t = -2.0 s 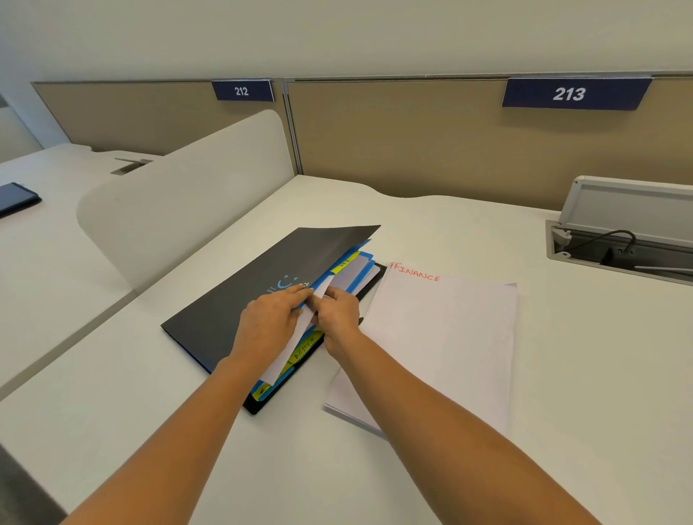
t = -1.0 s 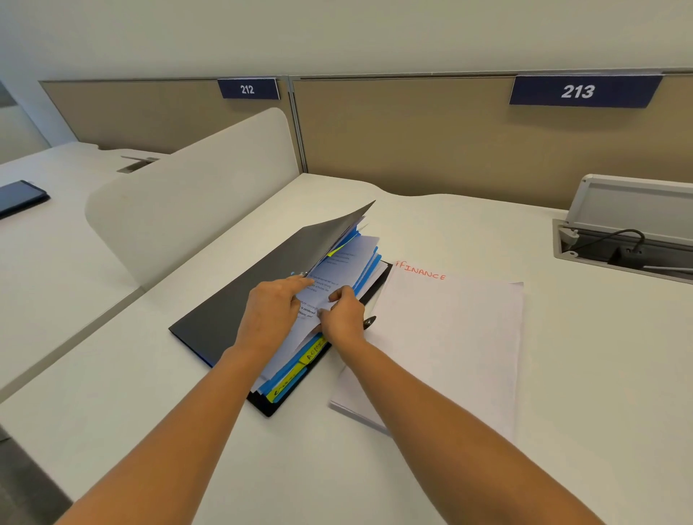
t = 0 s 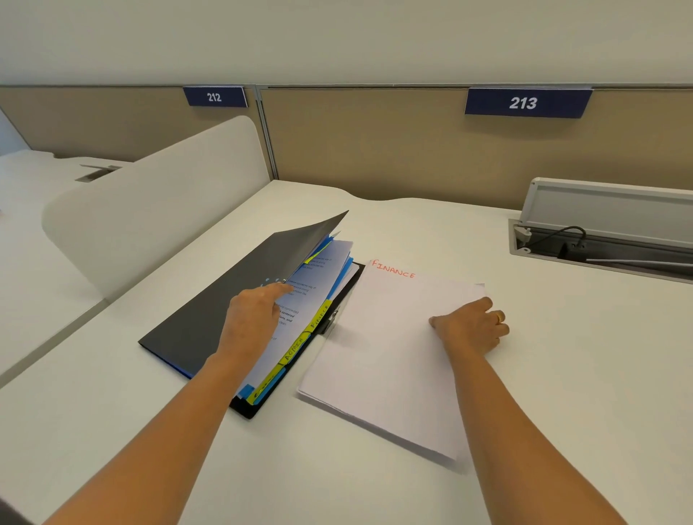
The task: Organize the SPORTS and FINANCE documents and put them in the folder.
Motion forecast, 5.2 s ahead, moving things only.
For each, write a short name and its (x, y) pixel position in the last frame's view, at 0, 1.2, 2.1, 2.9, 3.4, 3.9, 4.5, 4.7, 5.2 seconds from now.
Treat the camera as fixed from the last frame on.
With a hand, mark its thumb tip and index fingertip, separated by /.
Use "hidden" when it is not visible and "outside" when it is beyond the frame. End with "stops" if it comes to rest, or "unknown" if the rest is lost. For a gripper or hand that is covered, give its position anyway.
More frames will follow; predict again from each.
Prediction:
black expanding file folder: (252, 312) (244, 314) (232, 315) (254, 319) (260, 323) (261, 322) (260, 317) (264, 315) (270, 319)
white paper stack labeled FINANCE: (395, 352) (437, 282) (302, 323) (285, 308) (287, 312) (291, 313) (290, 310) (278, 304) (274, 303)
left hand: (275, 297)/(285, 280) (273, 292)/(278, 258) (260, 278)/(271, 244) (255, 275)/(278, 250) (265, 279)/(284, 256) (267, 279)/(284, 257) (256, 293)/(290, 260) (230, 290)/(276, 250) (209, 276)/(248, 244)
right hand: (438, 320)/(483, 307) (502, 282)/(509, 278) (379, 287)/(374, 286) (324, 312)/(318, 305) (304, 305)/(307, 302) (318, 305)/(336, 295) (321, 301)/(322, 291) (313, 295)/(307, 290) (296, 305)/(301, 300)

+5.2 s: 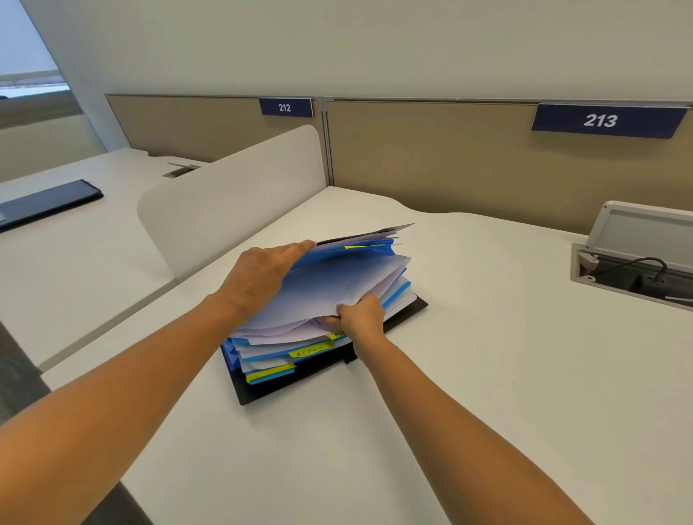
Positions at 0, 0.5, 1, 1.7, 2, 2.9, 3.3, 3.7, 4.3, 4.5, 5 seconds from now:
black expanding file folder: (314, 314) (316, 314) (316, 314) (317, 315) (317, 316) (313, 316) (315, 314) (315, 308) (313, 310) (315, 315) (399, 358)
white paper stack labeled FINANCE: (321, 297) (323, 301) (327, 302) (323, 304) (327, 301) (331, 299) (342, 299) (358, 305) hidden hidden hidden
left hand: (264, 267)/(302, 241) (274, 274)/(308, 249) (275, 273)/(311, 255) (277, 285)/(314, 259) (280, 285)/(314, 259) (277, 294)/(312, 268) (288, 308)/(322, 277) (315, 360)/(338, 310) (345, 336)/(344, 313) (357, 339)/(354, 325) (438, 374)/(427, 330)
right hand: (339, 304)/(344, 300) (354, 299)/(365, 298) (360, 307)/(378, 302) (338, 310)/(350, 294) (314, 355)/(318, 338) (295, 328)/(288, 318) (300, 330)/(291, 318) (299, 350)/(311, 348) (370, 343)/(385, 333) (387, 351)/(397, 336) (506, 362)/(519, 344)

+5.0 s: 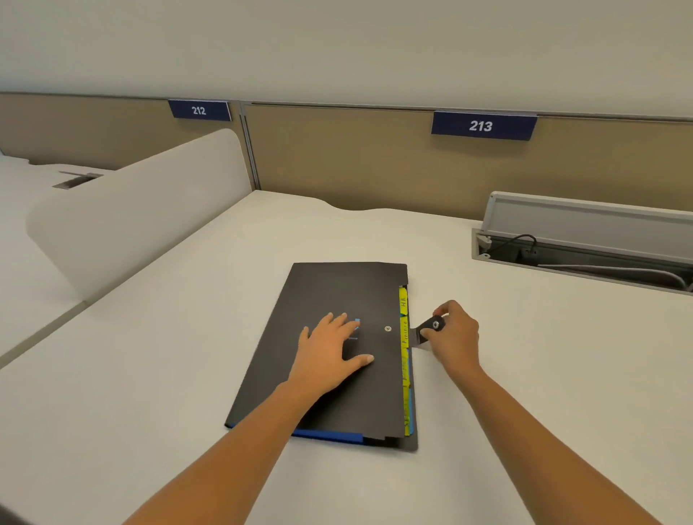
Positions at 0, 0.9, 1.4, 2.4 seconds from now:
black expanding file folder: (336, 344) (372, 353) (372, 354) (432, 361)
left hand: (371, 351)/(359, 314) (414, 374)/(398, 331) (414, 374)/(398, 331) (460, 380)/(443, 341)
right hand: (426, 332)/(434, 315) (425, 341)/(428, 321) (419, 393)/(428, 369) (485, 365)/(486, 340)

